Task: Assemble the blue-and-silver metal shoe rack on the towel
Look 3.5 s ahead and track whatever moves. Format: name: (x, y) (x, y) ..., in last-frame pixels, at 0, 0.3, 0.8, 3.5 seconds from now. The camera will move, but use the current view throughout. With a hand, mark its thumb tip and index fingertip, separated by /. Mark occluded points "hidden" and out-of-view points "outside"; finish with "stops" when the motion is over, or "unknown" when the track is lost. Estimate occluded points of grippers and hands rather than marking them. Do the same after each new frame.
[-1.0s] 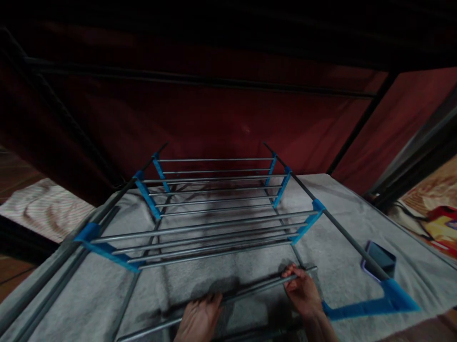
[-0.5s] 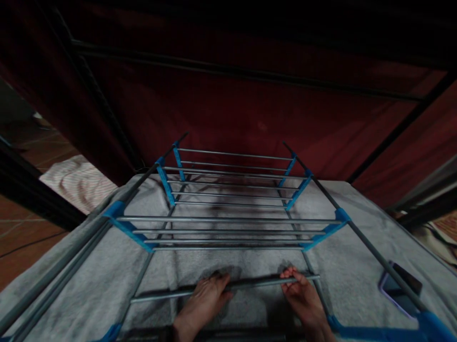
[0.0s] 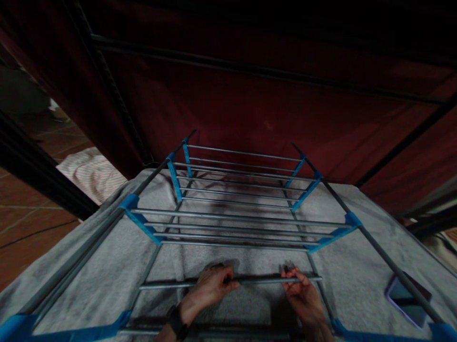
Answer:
left hand: (236, 285)/(232, 285) (229, 269)/(229, 279) (228, 269)/(230, 278) (236, 281)/(228, 288)

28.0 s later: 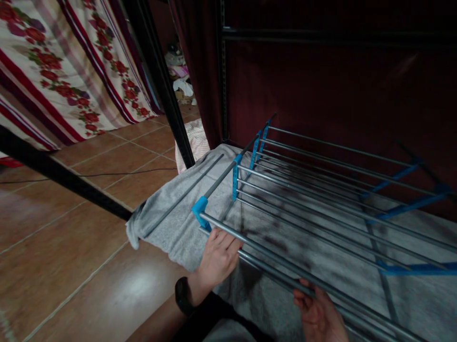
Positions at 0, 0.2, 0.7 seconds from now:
left hand: (236, 247)/(242, 245) (220, 245)/(227, 237) (212, 226)/(208, 215)

